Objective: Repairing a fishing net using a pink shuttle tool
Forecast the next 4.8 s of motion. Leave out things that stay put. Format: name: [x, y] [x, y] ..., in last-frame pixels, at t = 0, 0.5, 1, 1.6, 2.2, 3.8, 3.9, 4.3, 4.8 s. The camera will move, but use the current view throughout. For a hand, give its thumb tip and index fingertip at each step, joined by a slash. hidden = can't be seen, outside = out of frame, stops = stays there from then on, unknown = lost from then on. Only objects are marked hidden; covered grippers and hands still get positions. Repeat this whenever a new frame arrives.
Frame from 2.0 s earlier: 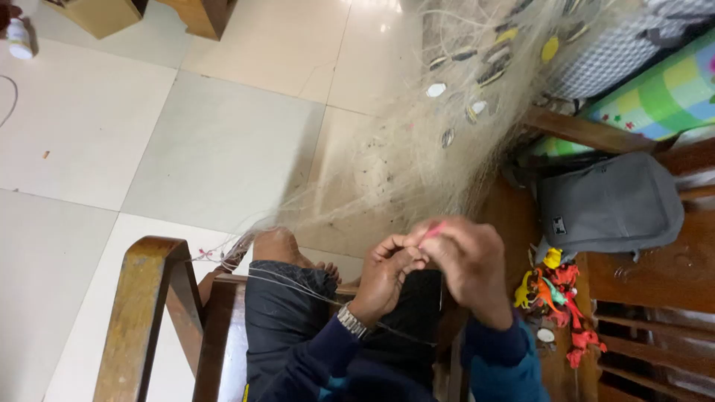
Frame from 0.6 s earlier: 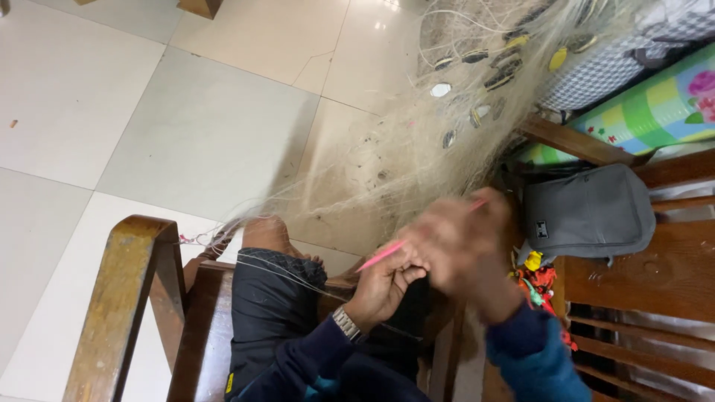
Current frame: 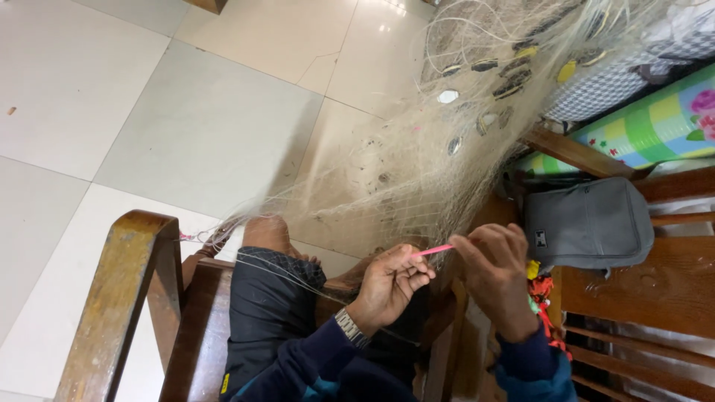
pink netting shuttle: [447, 248] [409, 257] [366, 351] [351, 371] outside [610, 310] [689, 312] [510, 235] [485, 224]
translucent fishing net with floats: [450, 154] [450, 153] [450, 156] [447, 158] [473, 151] [471, 153] [465, 152] [449, 152] [441, 155]
left hand: [408, 248]/[418, 258] [415, 247]/[417, 253] [407, 248]/[419, 256] [400, 252]/[413, 263] [404, 242]/[397, 249] [431, 267]/[432, 263] [434, 279]/[441, 274] [439, 283]/[446, 277] [451, 299]/[454, 295]
right hand: [464, 247]/[453, 240] [419, 254]/[409, 249] [371, 363]/[356, 360] outside/[327, 394] outside/[337, 391] [556, 289]/[552, 306] [705, 327]/[698, 307] [541, 250]/[516, 234] [502, 235]/[480, 221]

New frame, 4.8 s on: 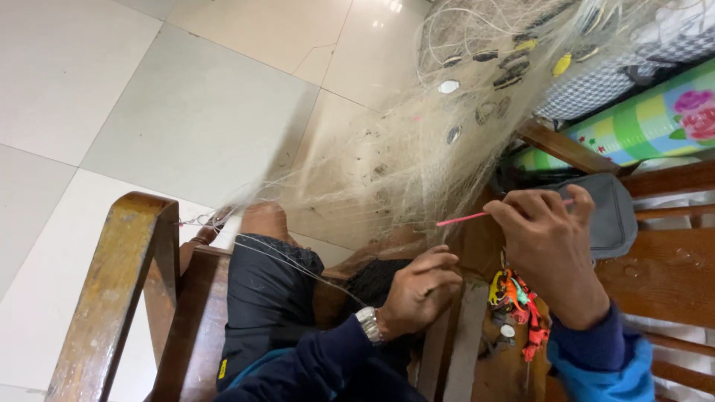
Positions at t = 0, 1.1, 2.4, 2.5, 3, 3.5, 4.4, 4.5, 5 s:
pink netting shuttle: [492, 212] hidden [434, 224] [430, 224] [413, 225] [373, 262] [279, 308] [267, 314] [196, 350]
left hand: [456, 285]/[460, 281] [423, 255]/[423, 253] [408, 238]/[412, 235] [402, 237]/[407, 236] [375, 231]/[400, 241] [362, 232]/[400, 234] [374, 245]/[372, 237] stops

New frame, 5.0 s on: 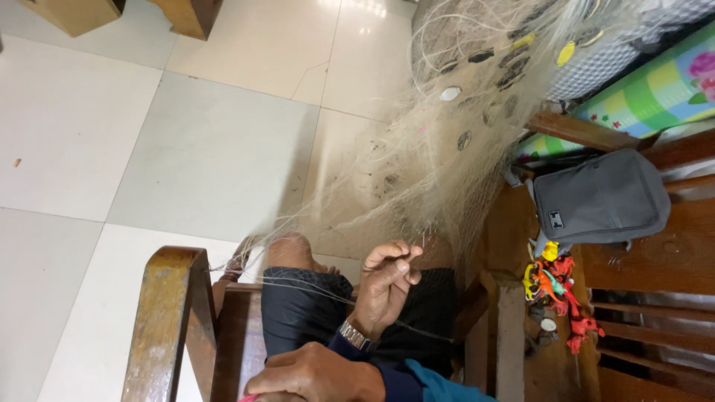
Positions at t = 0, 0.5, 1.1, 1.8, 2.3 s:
pink netting shuttle: [250, 398] [231, 389] hidden hidden hidden
left hand: [407, 264]/[398, 256] [404, 257]/[396, 254] [395, 244]/[387, 243] [393, 243]/[385, 241] [400, 246]/[395, 246]
right hand: [258, 401]/[250, 398] [246, 389]/[237, 381] [248, 391]/[223, 386] outside/[209, 377] [292, 401]/[290, 389]

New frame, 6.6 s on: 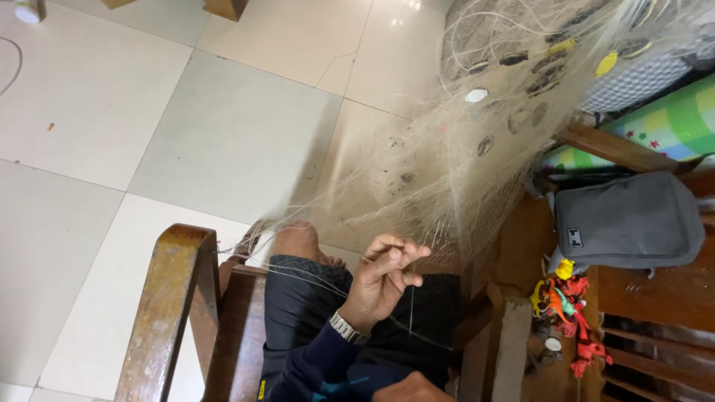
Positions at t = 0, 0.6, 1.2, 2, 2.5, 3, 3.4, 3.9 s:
pink netting shuttle: hidden [419, 372] [424, 253] [425, 247] [415, 242] [416, 236] stops
left hand: [399, 254]/[402, 247] [406, 257]/[402, 253] [400, 248]/[396, 242] [400, 234]/[396, 230] [400, 223]/[396, 219] [395, 215]/[389, 212] [389, 229]/[383, 224] [392, 233]/[387, 228]
right hand: outside [427, 383]/[413, 373] [413, 248]/[413, 243] [416, 242]/[418, 246] [412, 236]/[413, 239] stops

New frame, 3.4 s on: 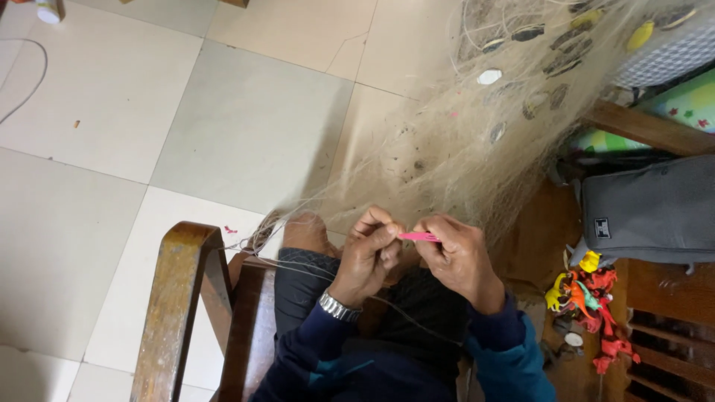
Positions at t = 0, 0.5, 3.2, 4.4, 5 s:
pink netting shuttle: [420, 237] [424, 238] outside [530, 292] [501, 242]
translucent fishing net with floats: [487, 136] [488, 139] [496, 149] [501, 146] [494, 142]
left hand: [394, 227]/[387, 222] [397, 231]/[392, 226] [429, 260]/[417, 268] [446, 231]/[438, 240] [430, 225]/[426, 229]
right hand: [417, 233]/[419, 235] [418, 232]/[420, 237] outside [511, 272]/[533, 306] [491, 226]/[505, 248]

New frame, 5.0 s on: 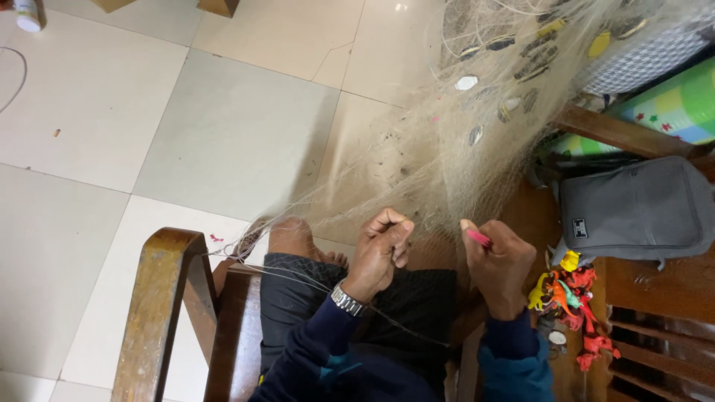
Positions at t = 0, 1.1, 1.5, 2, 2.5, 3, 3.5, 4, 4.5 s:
pink netting shuttle: [479, 238] [486, 265] [457, 268] [489, 285] [457, 258] [467, 270] [471, 265] [466, 273] [470, 274]
left hand: [411, 223]/[407, 228] [399, 228]/[396, 229] [394, 228]/[389, 239] [408, 242]/[405, 252] [409, 244]/[409, 251] [406, 246]/[404, 251] [406, 237]/[403, 245] [405, 242]/[403, 246] [412, 254]/[409, 258]
right hand: [470, 223]/[483, 244] [475, 268]/[476, 249] [474, 280]/[465, 271] [496, 296]/[484, 291] [432, 244]/[439, 234] [445, 256]/[447, 259] [450, 254]/[451, 254] [447, 259]/[446, 256] [451, 264]/[449, 260]

